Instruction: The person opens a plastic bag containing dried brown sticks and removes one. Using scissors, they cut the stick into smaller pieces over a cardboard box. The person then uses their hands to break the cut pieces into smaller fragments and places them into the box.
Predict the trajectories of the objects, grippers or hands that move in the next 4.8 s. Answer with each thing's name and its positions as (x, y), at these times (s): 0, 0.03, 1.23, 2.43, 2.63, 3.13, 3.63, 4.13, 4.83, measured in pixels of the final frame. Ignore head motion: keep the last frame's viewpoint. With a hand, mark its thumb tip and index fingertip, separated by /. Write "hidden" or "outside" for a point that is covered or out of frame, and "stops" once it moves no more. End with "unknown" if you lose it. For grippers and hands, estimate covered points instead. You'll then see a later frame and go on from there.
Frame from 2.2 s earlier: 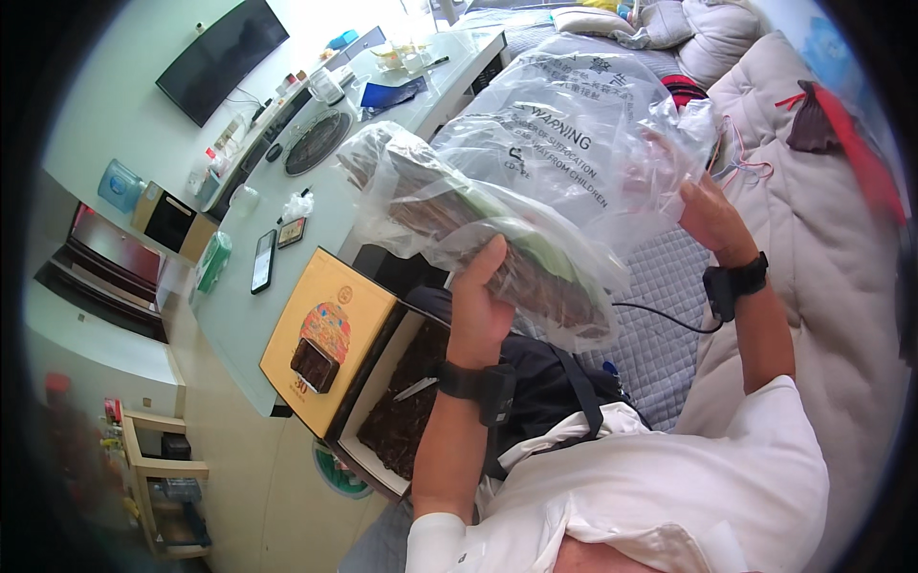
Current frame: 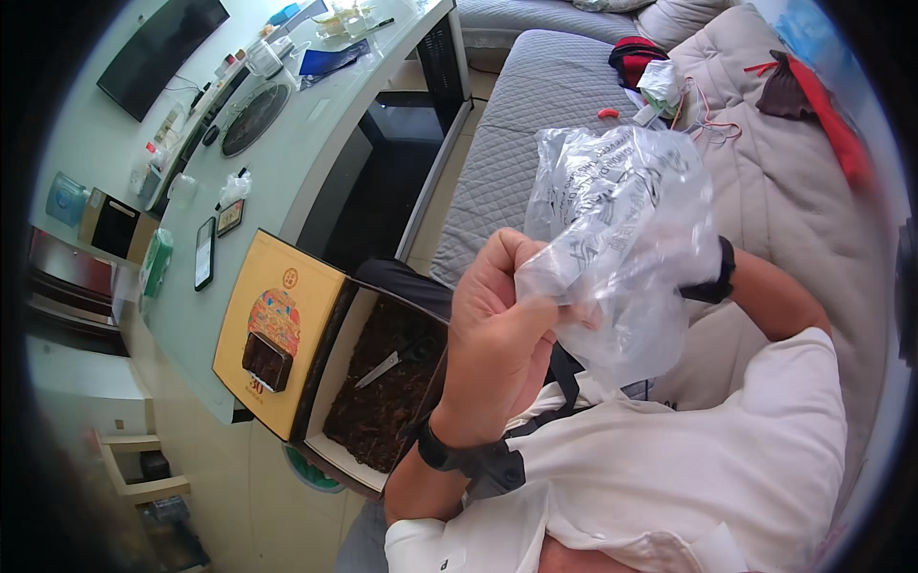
clear plastic bag with printed warning: (620, 251) (619, 250) (610, 258) (618, 256) (599, 250) (555, 267) (560, 269) (559, 269) (573, 269)
left hand: (556, 302)/(544, 271) (553, 299)/(539, 266) (580, 299)/(542, 246) (581, 284)/(574, 274) (574, 284)/(571, 283) (482, 265)/(485, 257) (511, 290)/(494, 271) (529, 305)/(506, 274) (536, 295)/(506, 267)
right hand: (628, 278)/(603, 258) (629, 278)/(603, 256) (584, 277)/(570, 281) (644, 214)/(616, 192) (636, 178)/(593, 164) (607, 334)/(587, 342) (589, 286)/(561, 278) (549, 268)/(530, 257) (586, 269)/(566, 259)

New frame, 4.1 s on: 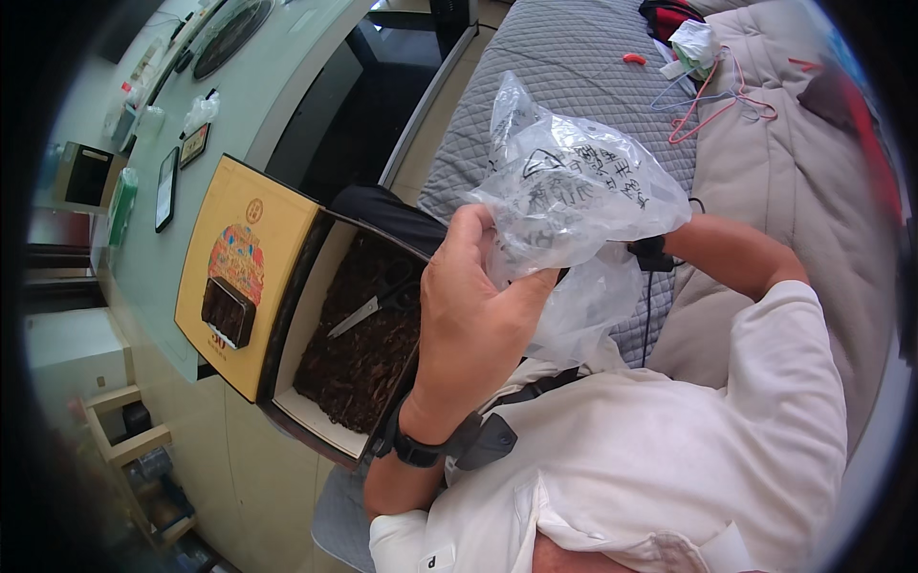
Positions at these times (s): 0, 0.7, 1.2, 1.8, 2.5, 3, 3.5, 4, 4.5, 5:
clear plastic bag with printed warning: (577, 218) (599, 222) (586, 220) (596, 222) (592, 213) (595, 218) (588, 212) stops
left hand: (551, 263)/(523, 219) (565, 254)/(525, 211) (561, 248)/(527, 211) (557, 247)/(522, 204) (553, 236)/(517, 198) (552, 238)/(517, 194) (550, 231)/(516, 191) (544, 234)/(514, 189) (543, 228)/(507, 187) (539, 222)/(501, 179)
right hand: (558, 212)/(537, 197) (605, 221)/(583, 205) (572, 207)/(555, 194) (602, 207)/(585, 196) (604, 213)/(590, 205) (601, 218)/(579, 206) (589, 203)/(585, 206) (568, 191)/(563, 191) (570, 181)/(563, 180) (591, 188)/(579, 187)

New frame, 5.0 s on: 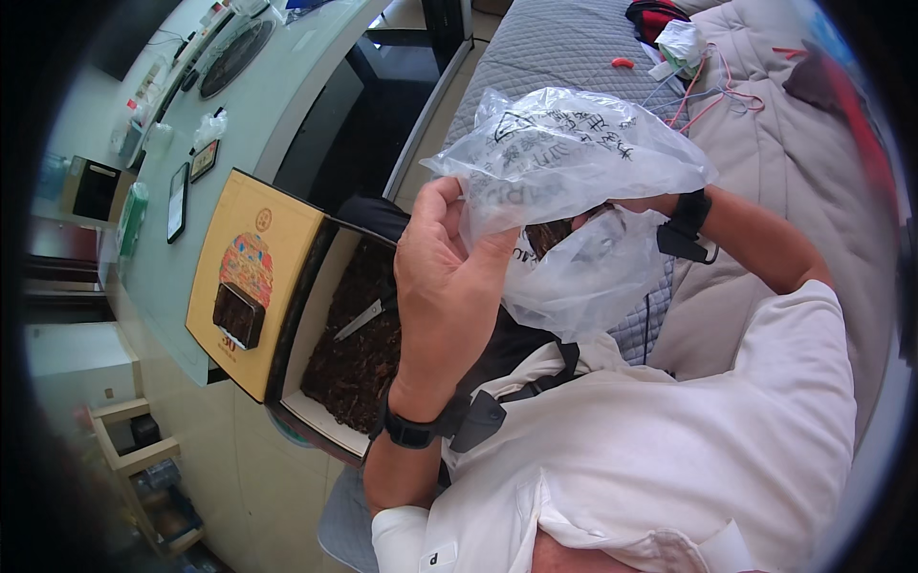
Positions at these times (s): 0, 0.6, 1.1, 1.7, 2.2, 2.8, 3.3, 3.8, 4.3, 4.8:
clear plastic bag with printed warning: (574, 203) (573, 203) (561, 213) (544, 209) (544, 202) (544, 200) (562, 203) (579, 190) (577, 157) (627, 203)
bunch of dried brown sticks: hidden hidden hidden hidden hidden hidden hidden (573, 204) (688, 53) outside
left hand: (521, 216)/(487, 180) (510, 224)/(480, 190) (502, 250)/(467, 206) (501, 248)/(470, 208) (509, 230)/(482, 193) (511, 228)/(482, 194) (514, 220)/(487, 185) (509, 202)/(486, 177) (460, 161)/(452, 144) (582, 212)/(600, 168)

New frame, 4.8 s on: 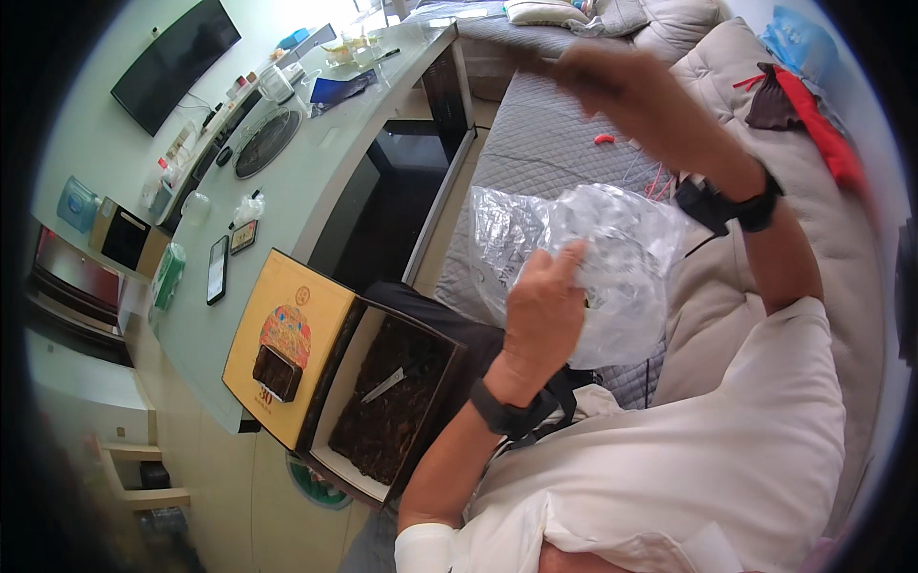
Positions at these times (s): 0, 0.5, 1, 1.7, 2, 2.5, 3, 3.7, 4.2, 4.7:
clear plastic bag with printed warning: (591, 269) (629, 285) (550, 320) (550, 320) (566, 288) (633, 274) (491, 266) stops
bunch of dried brown sticks: (559, 74) (633, 275) (597, 146) (304, 418) (288, 426) (283, 443) (291, 424) (327, 446) (341, 443) (346, 446)
left hand: (566, 282)/(578, 244) (605, 372)/(614, 323) (460, 351)/(459, 321) (265, 420)/(286, 403) (249, 433)/(272, 423) (254, 429)/(275, 423) (305, 419)/(313, 403) (300, 418)/(327, 406) (329, 422)/(353, 414) (328, 426)/(361, 417)
right hand: (577, 105)/(568, 96) (648, 289)/(645, 274) (613, 195)/(610, 201) (487, 375)/(466, 361) (601, 316)/(555, 272) (674, 291)/(661, 268) (318, 401)/(323, 390) (335, 411)/(346, 418) (341, 427)/(346, 423) (318, 394)/(329, 402)

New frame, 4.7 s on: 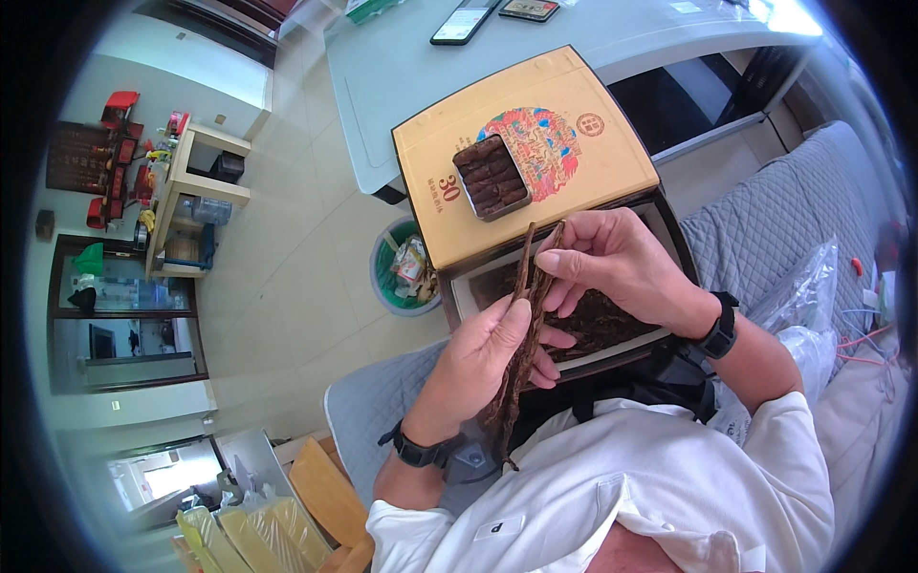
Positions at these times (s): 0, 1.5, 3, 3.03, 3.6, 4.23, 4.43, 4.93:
bunch of dried brown sticks: (524, 332) (500, 345) (574, 321) (575, 321) (591, 315) (593, 318) (598, 317) (599, 325)
black-handled scissors: hidden (609, 287) (632, 301) (633, 301) (648, 288) (656, 292) (665, 294) (663, 298)
left hand: (524, 298)/(555, 306) (504, 306)/(531, 320) (590, 292)/(607, 316) (592, 292)/(608, 317) (616, 280)/(624, 309) (622, 278)/(631, 308) (628, 276)/(637, 306) (637, 290)/(644, 319)
right hand: (547, 256)/(545, 271) (650, 302)/(639, 281) (646, 347)/(655, 336) (647, 347)/(656, 336) (651, 339)/(657, 328) (666, 337)/(677, 345) stops

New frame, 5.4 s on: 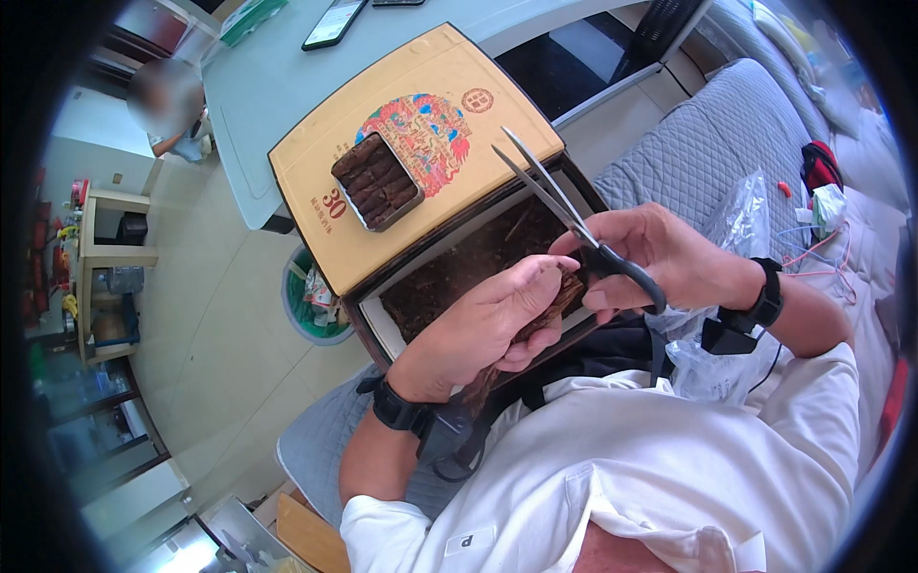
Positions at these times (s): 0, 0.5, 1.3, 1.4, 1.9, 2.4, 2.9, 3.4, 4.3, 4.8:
bunch of dried brown sticks: (528, 332) (528, 351) (460, 351) (464, 351) (472, 354) (470, 353) (466, 347) (463, 353) (465, 371) (477, 396)
black-handled scissors: (585, 238) (563, 243) (573, 305) (554, 315) (524, 320) (515, 315) (513, 309) (522, 308) (526, 311) (499, 307)
left hand: (554, 268)/(578, 289) (534, 264)/(579, 285) (459, 326)/(481, 331) (463, 325)/(484, 330) (470, 330)/(491, 328) (473, 327)/(496, 329) (466, 316)/(488, 317) (465, 313)/(490, 318) (478, 316)/(504, 329) (507, 341)/(498, 282)
right hand: (588, 297)/(567, 268) (572, 299)/(560, 285) (592, 354)/(604, 320) (586, 362)/(593, 324) (556, 364)/(562, 324) (545, 362)/(550, 320) (548, 336)/(546, 320) (553, 329)/(550, 318) (557, 335)/(551, 324) (523, 361)/(500, 346)

